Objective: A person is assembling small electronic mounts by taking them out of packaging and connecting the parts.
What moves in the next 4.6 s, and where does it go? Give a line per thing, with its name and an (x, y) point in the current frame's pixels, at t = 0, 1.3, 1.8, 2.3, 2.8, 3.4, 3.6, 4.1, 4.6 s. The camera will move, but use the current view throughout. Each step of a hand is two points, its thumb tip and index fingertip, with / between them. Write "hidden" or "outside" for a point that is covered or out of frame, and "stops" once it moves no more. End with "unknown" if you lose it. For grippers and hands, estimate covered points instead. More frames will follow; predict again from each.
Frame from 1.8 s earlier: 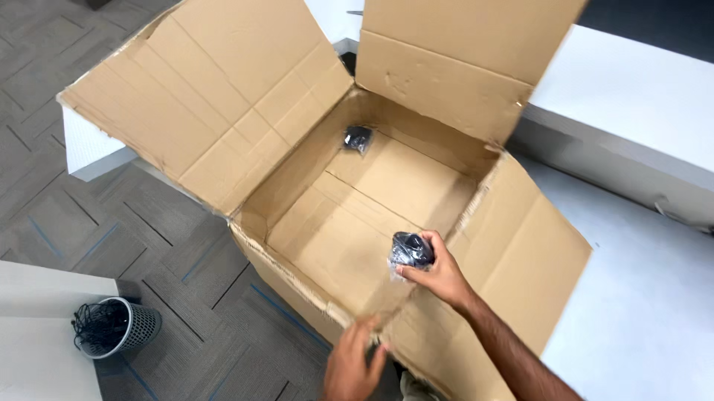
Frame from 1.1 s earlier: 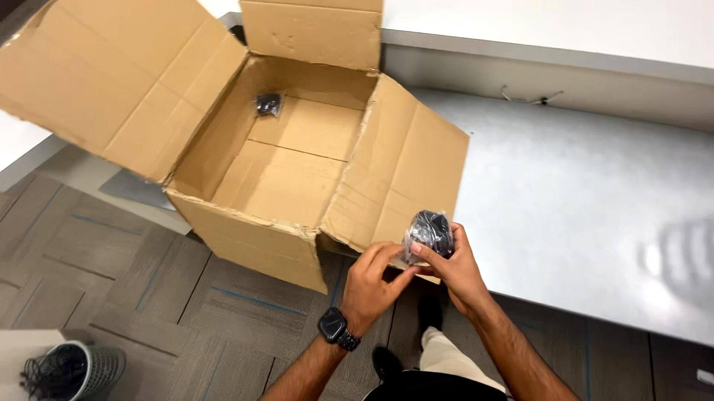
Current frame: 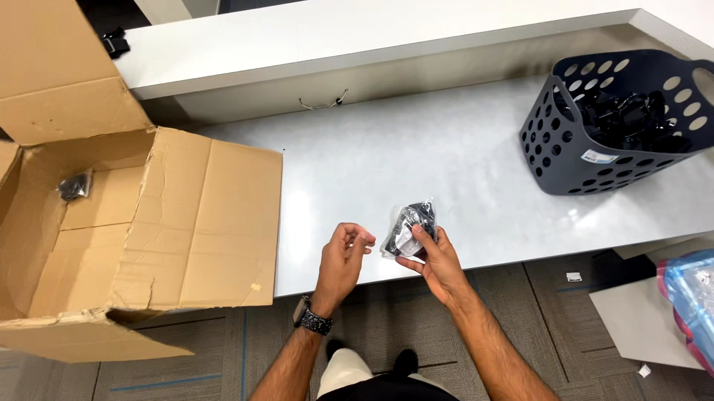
clear plastic bag: (409, 229) (413, 141) (422, 156) (428, 153) (429, 157) (423, 145) (435, 147) (424, 155) (425, 158)
black head strap mount: (412, 226) (403, 154) (411, 165) (424, 155) (425, 166) (413, 148) (424, 151) (415, 161) (418, 164)
small white paper label: (406, 242) hidden hidden hidden hidden (429, 114) (442, 118) (435, 127) (439, 127)
left hand: (365, 231)/(365, 232) (398, 133)/(397, 140) (417, 143)/(416, 137) (427, 154)/(427, 155) (408, 159)/(411, 160) (439, 151)/(438, 153) (420, 133)/(415, 126) (395, 158)/(396, 161) (391, 150)/(393, 157)
right hand: (412, 225)/(418, 227) (432, 156)/(442, 145) (425, 156)/(419, 159) (423, 163)/(425, 160) (438, 153)/(445, 152) (424, 172)/(423, 159) (431, 157)/(432, 142) (421, 170)/(423, 149) (416, 172)/(417, 158)

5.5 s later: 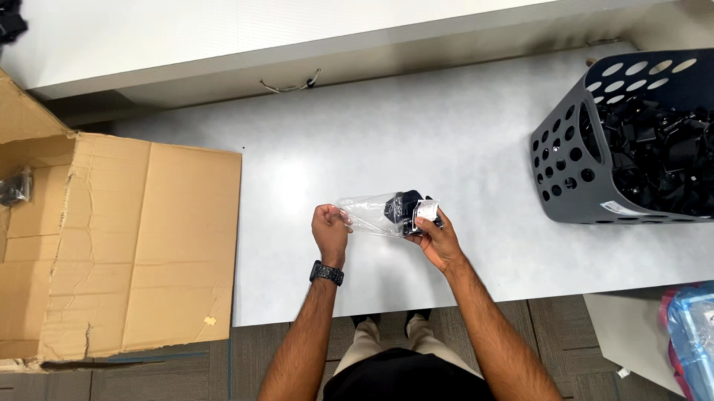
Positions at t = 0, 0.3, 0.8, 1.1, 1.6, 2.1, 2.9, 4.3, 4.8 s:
clear plastic bag: (374, 215) (373, 222) (355, 231) (344, 232) (333, 230) stops
black head strap mount: (406, 212) (407, 212) (418, 224) (430, 218) (423, 219) (401, 223) (399, 218) (389, 239) (388, 240)
small white paper label: (426, 211) (419, 204) (416, 207) (408, 196) stops
black thumb screw: hidden hidden hidden hidden hidden (427, 232) hidden (416, 207) (421, 240)
small black part in clear wrap: hidden hidden (430, 220) (445, 224) hidden hidden (455, 228) stops
left hand: (333, 209)/(338, 211) (339, 220)/(342, 220) (329, 232)/(328, 232) (318, 234)/(315, 233) (353, 227)/(354, 219) (396, 235)/(381, 226) (390, 222)/(387, 223) (370, 224)/(383, 221) (373, 231)/(381, 228)
right hand: (412, 219)/(417, 208) (410, 216)/(414, 207) (411, 221)/(423, 215) (429, 221)/(446, 204) (426, 226)/(429, 205) (439, 222)/(435, 212) (430, 246)/(436, 233) (425, 223)/(423, 207) (422, 250)/(422, 242)

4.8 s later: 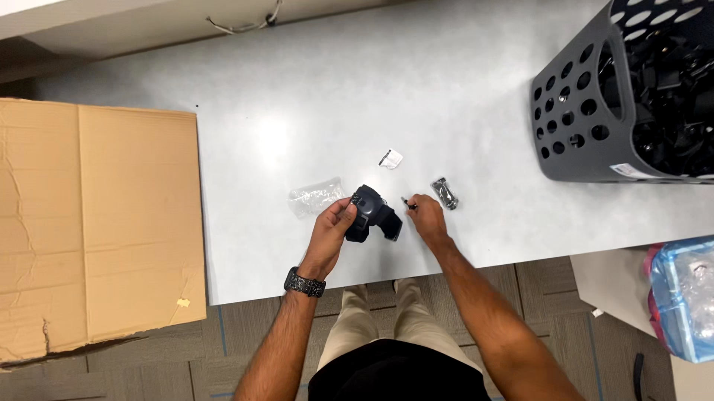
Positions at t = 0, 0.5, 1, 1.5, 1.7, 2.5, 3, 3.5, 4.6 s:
black head strap mount: (370, 213) (365, 213) (369, 207) (368, 222) (351, 235) (355, 249) (355, 261) (357, 241) (358, 243)
small black mount adapter: hidden hidden (425, 186) (394, 226) (374, 243) (411, 221) (401, 220) (393, 240) (412, 202)
left hand: (354, 205)/(362, 199) (360, 218)/(357, 205) (358, 211)/(357, 199) (361, 230)/(359, 208) (354, 245)/(349, 223) (347, 263)/(336, 227) (351, 263)/(369, 225) (369, 253)/(371, 236) (370, 250)/(371, 246)
right hand: (410, 213)/(409, 204) (427, 207)/(428, 198) (423, 189)/(424, 177) (391, 234)/(397, 204) (376, 250)/(379, 227) (418, 231)/(417, 198) (417, 227)/(409, 203) (396, 252)/(404, 223) (437, 210)/(415, 192)

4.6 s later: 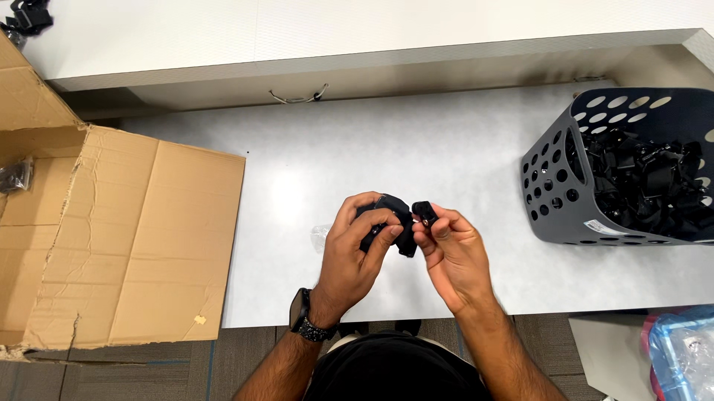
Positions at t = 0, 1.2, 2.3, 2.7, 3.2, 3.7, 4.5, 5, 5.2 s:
black head strap mount: (388, 221) (388, 238) (389, 231) (385, 230) (387, 225) (383, 263) (376, 269) (391, 261) (389, 262)
small black mount adapter: (424, 213) (416, 230) (407, 243) (403, 243) (405, 234) (380, 221) (382, 228) (397, 224) (400, 228)
left hand: (396, 225)/(397, 224) (411, 239)/(395, 226) (389, 243)/(386, 213) (394, 248)/(389, 225) (398, 241)/(400, 217) (376, 231)/(397, 218) (374, 233)/(386, 226) (379, 232)/(389, 224) (383, 234)/(390, 225)
right hand: (443, 221)/(426, 211) (428, 236)/(419, 222) (411, 256)/(415, 246) (412, 259)/(410, 259) (407, 251)/(408, 239) (397, 249)/(392, 213) (396, 243)/(390, 220) (395, 231)/(391, 214) (397, 233)/(392, 221)

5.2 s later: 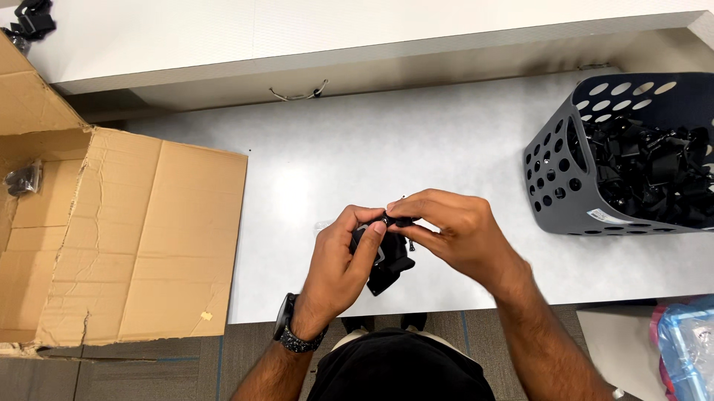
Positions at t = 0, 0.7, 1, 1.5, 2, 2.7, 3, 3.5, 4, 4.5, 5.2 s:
black head strap mount: (385, 255) (380, 241) (366, 247) (363, 246) (355, 250) (359, 250) (359, 251) (361, 256) (346, 256) (356, 257) (352, 255)
black thumb screw: (411, 245) (411, 245) (411, 245) (404, 217) (398, 190) (343, 248) (363, 264) (386, 259) (367, 285) (382, 268) (364, 274)
small black mount adapter: (395, 221) (374, 201) (350, 206) (339, 204) (332, 215) (346, 212) (360, 216) (356, 226) (352, 231) (350, 235) (340, 226)
left hand: (378, 227)/(385, 218) (360, 208)/(376, 205) (354, 216)/(371, 204) (348, 213)/(365, 208) (340, 222)/(355, 213) (339, 223)/(358, 207) (340, 218)/(358, 213) (355, 228)/(364, 200) (347, 232)/(360, 211) (347, 226)/(364, 210) (343, 224)/(357, 210)
right hand: (392, 226)/(387, 214) (377, 214)/(378, 174) (414, 195)/(414, 182) (413, 257)/(408, 247) (399, 209)/(398, 195) (387, 248)/(381, 235) (397, 248)/(394, 240) (403, 243)/(399, 226) (391, 260)/(391, 259) (396, 250)/(391, 236) (380, 256)/(382, 249)

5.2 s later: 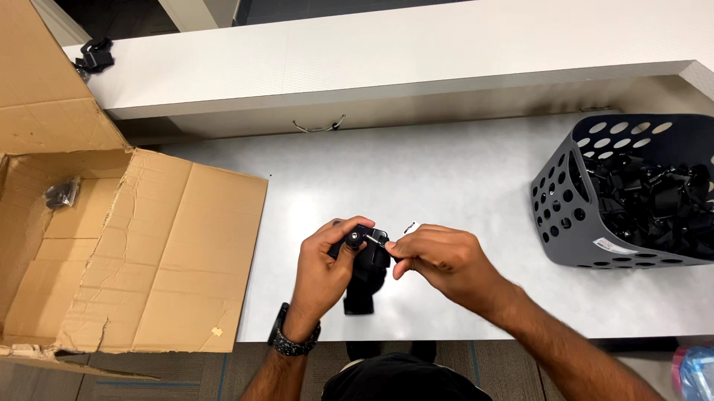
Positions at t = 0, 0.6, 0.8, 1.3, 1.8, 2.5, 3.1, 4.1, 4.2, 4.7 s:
black head strap mount: (365, 264) (365, 257) (367, 262) (371, 245) (367, 243) (369, 248) (373, 250) (373, 254) (375, 252) (392, 248)
black thumb screw: (382, 244) (388, 247) (393, 239) (400, 231) (399, 227) (400, 230) (403, 232) (404, 237) (407, 232) (422, 229)
small black mount adapter: (355, 237) (363, 243) (366, 241) (378, 222) (372, 215) (373, 221) (378, 223) (378, 225) (381, 223) (398, 218)
left hand: (357, 235)/(371, 223) (361, 235)/(380, 226) (365, 231)/(378, 217) (372, 223)/(375, 207) (367, 223)/(371, 208) (369, 225)/(371, 211) (374, 228)/(376, 212) (373, 231)/(375, 215) (375, 227)/(377, 211) (395, 226)/(396, 213)
right hand: (391, 265)/(393, 257) (393, 256)/(391, 244) (394, 245)/(388, 236) (397, 238)/(397, 235) (390, 232)/(396, 233) (401, 236)/(408, 223) (406, 235)/(409, 235) (405, 245)/(405, 231) (409, 238)/(406, 238) (422, 244)/(424, 225)

